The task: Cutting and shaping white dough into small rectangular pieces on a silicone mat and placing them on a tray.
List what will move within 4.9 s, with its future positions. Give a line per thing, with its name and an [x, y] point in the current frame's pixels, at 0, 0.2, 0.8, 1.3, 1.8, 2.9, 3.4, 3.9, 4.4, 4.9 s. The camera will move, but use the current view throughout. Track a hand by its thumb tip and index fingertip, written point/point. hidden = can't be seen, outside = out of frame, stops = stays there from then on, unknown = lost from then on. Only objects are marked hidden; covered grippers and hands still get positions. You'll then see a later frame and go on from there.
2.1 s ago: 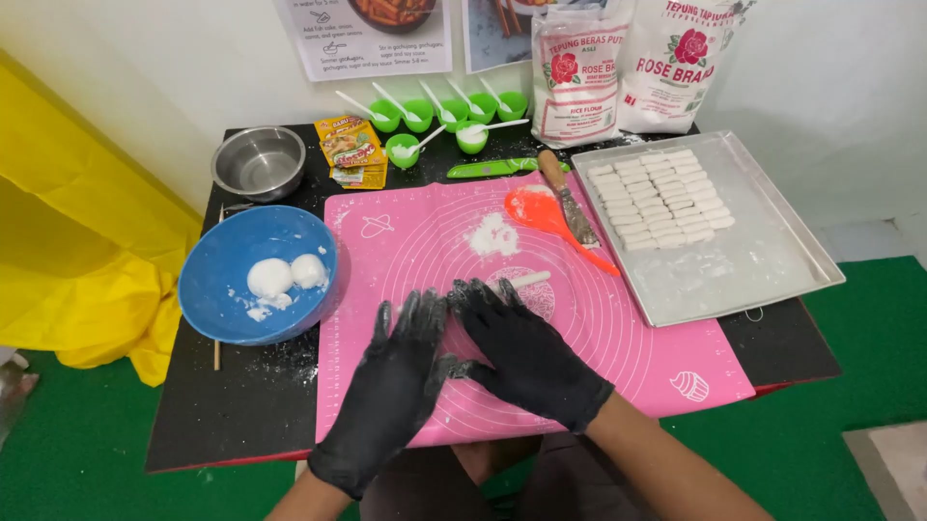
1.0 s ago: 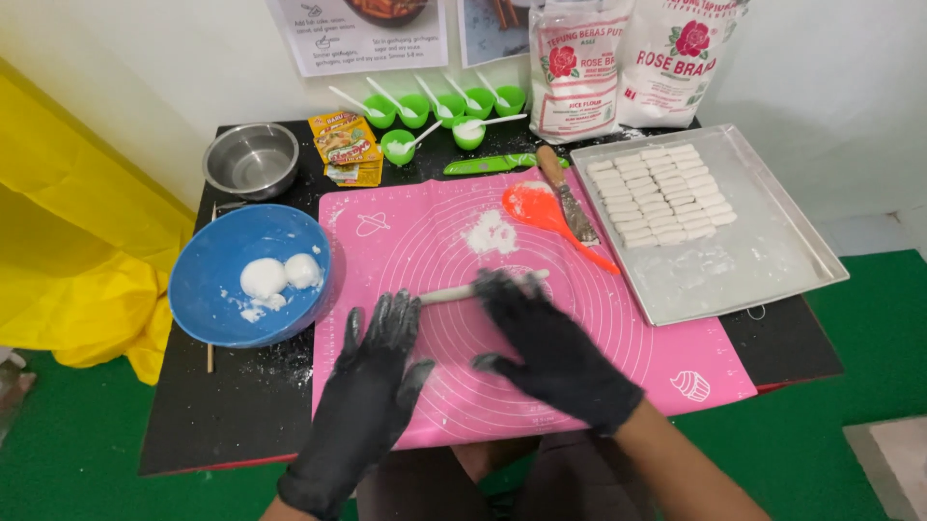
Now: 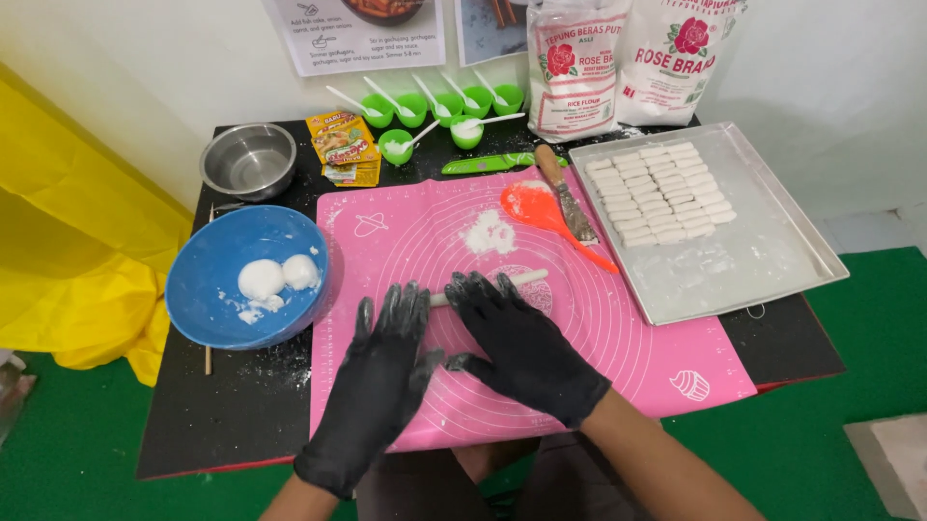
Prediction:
white dough rope: [446, 298] [509, 280] [504, 282] [504, 282] [441, 298] [454, 299] [524, 278] [469, 288] [485, 279] [485, 279]
left hand: [439, 353]/[425, 293] [432, 334]/[427, 286] [418, 339]/[423, 285] [423, 336]/[422, 293] [438, 367]/[426, 309] [436, 349]/[435, 296] [443, 340]/[450, 291] [415, 316]/[419, 283] [467, 314]/[466, 273] [469, 239]/[471, 230]
right hand: [449, 361]/[450, 290] [441, 341]/[437, 283] [438, 333]/[430, 282] [438, 340]/[427, 291] [450, 352]/[446, 286] [458, 342]/[462, 276] [463, 348]/[459, 293] [540, 266]/[540, 214] [584, 242]/[588, 212] [559, 199]/[564, 171]

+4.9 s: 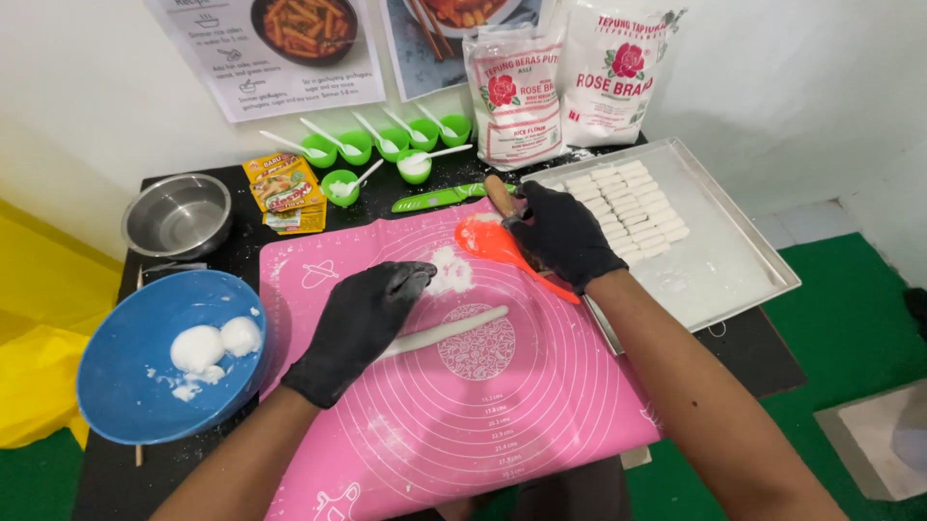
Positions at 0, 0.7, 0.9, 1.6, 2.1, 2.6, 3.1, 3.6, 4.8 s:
wooden-handled metal scraper: [514, 219] [529, 192] [532, 182] [476, 239] [477, 238] [478, 239] [476, 239] [476, 236] [493, 222]
left hand: [422, 281]/[425, 269] [435, 307]/[434, 291] [435, 306]/[436, 291] [462, 319]/[443, 280] [455, 314]/[437, 283] [448, 316]/[435, 285] [444, 313]/[437, 286] [464, 314]/[447, 284] [417, 279]/[420, 250]
right hand: [516, 227]/[518, 197] [531, 200]/[539, 167] [531, 187]/[544, 159] [478, 248]/[490, 209] [475, 246]/[488, 214] [476, 244]/[486, 208] [477, 245]/[486, 210] [484, 237]/[495, 205] [497, 221]/[512, 192]

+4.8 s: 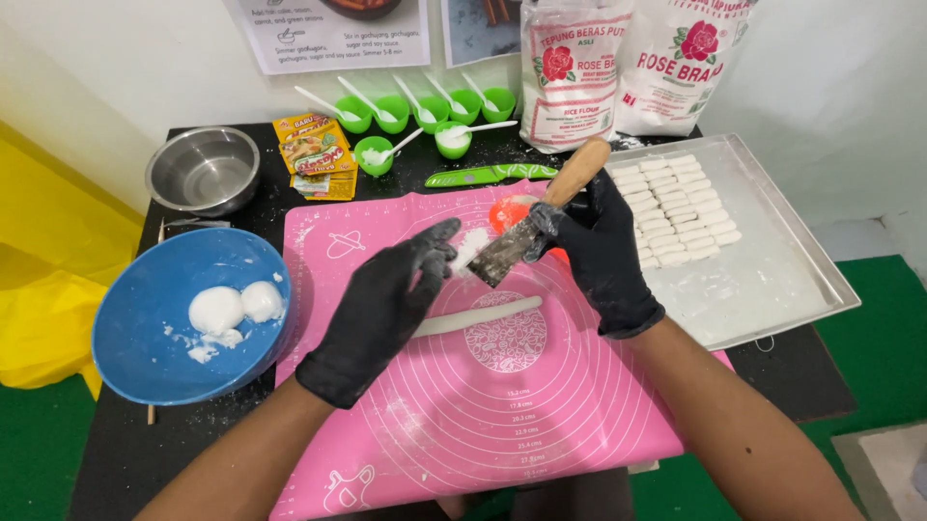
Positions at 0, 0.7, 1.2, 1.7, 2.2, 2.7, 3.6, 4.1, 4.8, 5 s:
white dough rope: [455, 321] [455, 321] [455, 321] [455, 321] [455, 321] [502, 300] [505, 309] [496, 312] stops
wooden-handled metal scraper: [540, 213] [544, 207] [544, 208] [541, 209] [533, 215] [525, 224] [543, 258] [544, 260] [544, 271] [544, 273]
left hand: [450, 266]/[455, 235] [236, 301]/[245, 267] [201, 362]/[231, 315] [225, 339]/[259, 290] [491, 296]/[488, 288] [489, 321]/[505, 302] [492, 330]/[499, 310] stops
right hand: [537, 211]/[556, 182] [542, 211]/[544, 182] [543, 215]/[541, 183] [541, 211]/[532, 200] [521, 230]/[533, 176] [517, 244]/[518, 203] [521, 277]/[542, 270] [518, 277]/[542, 270] [521, 285]/[525, 270] [521, 290]/[523, 275]

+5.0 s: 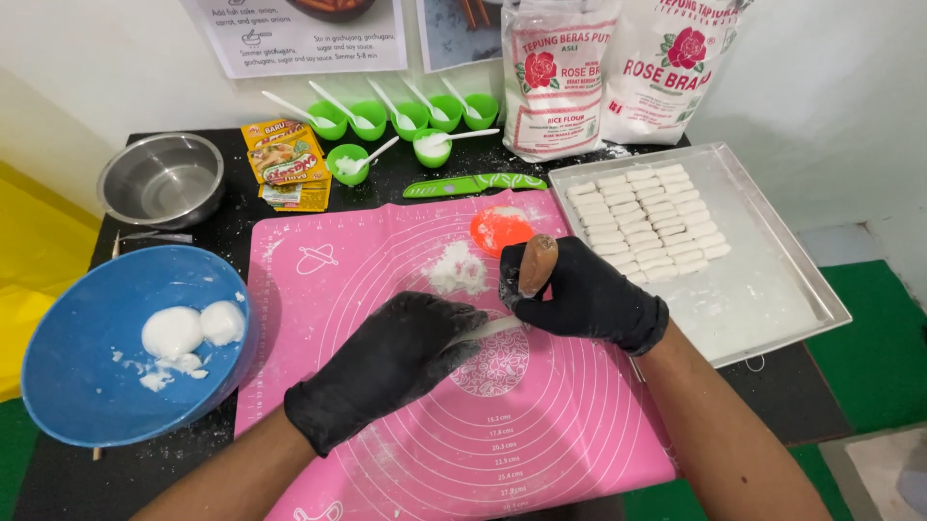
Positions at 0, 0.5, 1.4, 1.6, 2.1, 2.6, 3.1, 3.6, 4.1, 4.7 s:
white dough rope: [471, 334] [468, 333] [431, 342] [431, 342] [431, 342] [431, 342] [431, 342] [496, 322] stops
wooden-handled metal scraper: [529, 285] [531, 291] [550, 249] [550, 250] [568, 223] [543, 216] [509, 232] [502, 244] [498, 248] [493, 252]
left hand: [475, 349]/[482, 324] [474, 350]/[481, 323] [468, 300]/[483, 299] [470, 297]/[482, 303] [371, 280]/[377, 261] [209, 321]/[191, 307] [481, 324]/[490, 300] [486, 326]/[496, 305] [476, 332]/[495, 304] [478, 334]/[488, 309]
right hand: [504, 304]/[507, 287] [508, 307]/[513, 296] [518, 254]/[510, 240] [520, 251]/[510, 238] [535, 234]/[526, 221] [521, 231]/[522, 246] [503, 257]/[505, 243] [501, 268]/[506, 260] [495, 267]/[503, 263] [492, 276]/[503, 269]

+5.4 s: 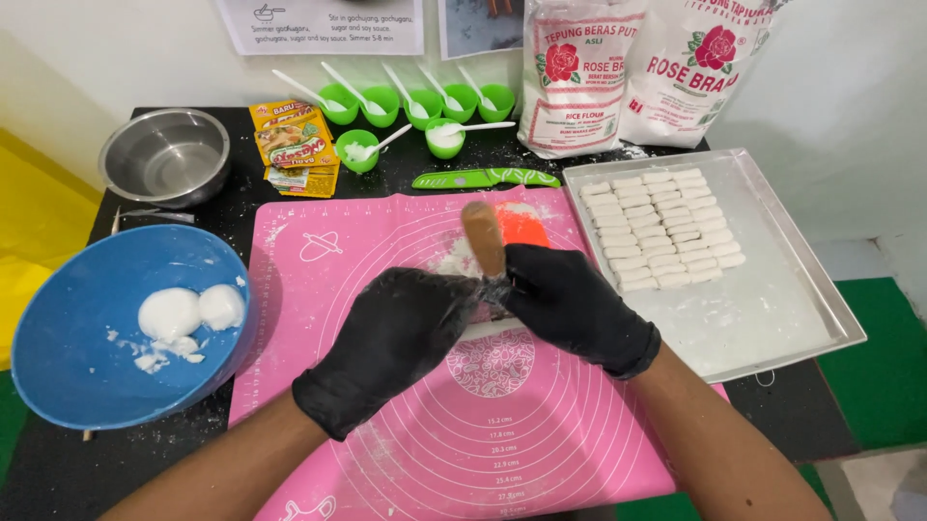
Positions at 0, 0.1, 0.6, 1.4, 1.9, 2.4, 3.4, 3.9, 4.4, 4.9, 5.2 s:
wooden-handled metal scraper: [491, 266] [505, 255] [492, 262] [490, 268] [500, 260] [497, 260] [489, 262] [489, 265] [471, 275] [469, 256] [481, 248]
left hand: [469, 315]/[473, 286] [470, 302]/[470, 277] [470, 310]/[469, 286] [471, 311]/[474, 290] [470, 300]/[466, 282] [458, 303]/[459, 289] [457, 305]/[453, 298] [456, 307]/[452, 301] [444, 293]/[436, 298] [443, 288]/[439, 297] [440, 258]/[444, 266]
right hand: [494, 295]/[503, 283] [503, 282]/[507, 265] [490, 289]/[496, 266] [494, 291]/[494, 263] [500, 287]/[500, 270] [490, 286]/[496, 281] [487, 287]/[495, 289] [480, 287]/[490, 289] [464, 302]/[480, 299] [479, 279]/[481, 277] [484, 277]/[494, 272]

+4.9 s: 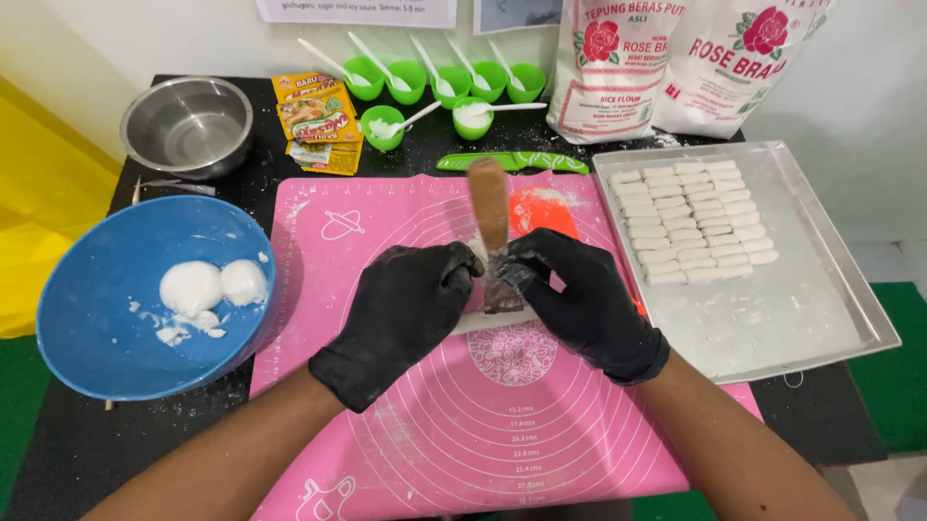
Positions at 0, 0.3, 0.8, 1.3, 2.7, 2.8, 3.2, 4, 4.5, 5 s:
wooden-handled metal scraper: [495, 242] [507, 233] [494, 248] [490, 251] [459, 265] [450, 269] [451, 261] [462, 249] [429, 244] [427, 254]
left hand: [465, 274]/[460, 282] [465, 242]/[468, 251] [473, 250]/[468, 240] [470, 250]/[464, 242] [419, 233]/[454, 263] [412, 213]/[450, 253] [401, 236]/[417, 240] [359, 193]/[444, 211] [385, 216]/[379, 177] [390, 209]/[425, 204]
right hand: [505, 265]/[507, 264] [509, 264]/[519, 259] [501, 279]/[502, 270] [502, 280]/[496, 274] [481, 291]/[478, 282] [482, 300]/[475, 289] [479, 289]/[477, 283] [475, 281]/[473, 271] [444, 276]/[438, 258] [447, 279]/[442, 271]

